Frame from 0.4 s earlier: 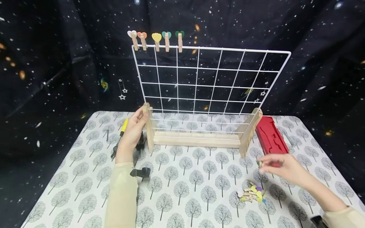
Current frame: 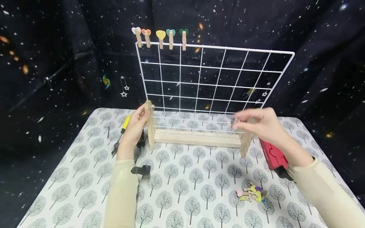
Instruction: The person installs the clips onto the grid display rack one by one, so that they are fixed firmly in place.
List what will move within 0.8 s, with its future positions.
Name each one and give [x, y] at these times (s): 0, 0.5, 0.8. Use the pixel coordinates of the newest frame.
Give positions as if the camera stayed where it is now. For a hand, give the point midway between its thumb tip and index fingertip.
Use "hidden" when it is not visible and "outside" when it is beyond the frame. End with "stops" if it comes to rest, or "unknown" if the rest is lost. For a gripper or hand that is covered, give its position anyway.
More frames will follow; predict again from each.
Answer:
dark green heart clip: [234, 122] [210, 58] [196, 34]
right hand: [230, 122] [207, 61] [195, 38]

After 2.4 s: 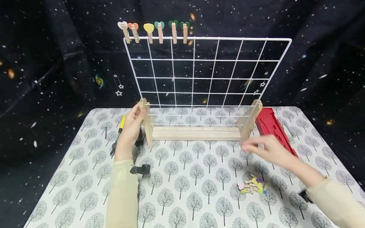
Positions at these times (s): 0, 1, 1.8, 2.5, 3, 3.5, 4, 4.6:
purple heart clip: [259, 181] [258, 179] [260, 177] [252, 173] [232, 121] [206, 38] [197, 30] [196, 31]
right hand: [239, 145] [250, 179] [256, 178] [245, 170] [227, 121] [200, 42] [194, 33] [193, 32]

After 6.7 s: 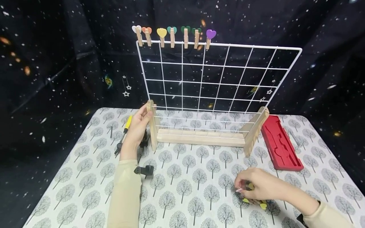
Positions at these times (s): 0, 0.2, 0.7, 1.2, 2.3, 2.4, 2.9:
pink heart clip: [239, 190] [239, 185] [231, 120] [231, 43] [219, 37] stops
right hand: [234, 188] [234, 183] [226, 120] [226, 42] [213, 36] stops

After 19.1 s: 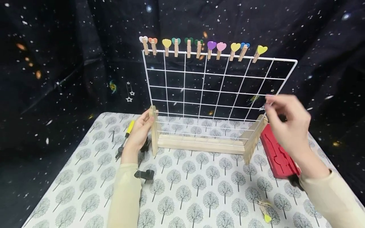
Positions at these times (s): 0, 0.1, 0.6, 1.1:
right hand: [263, 102] [256, 123] [258, 203] [258, 202]

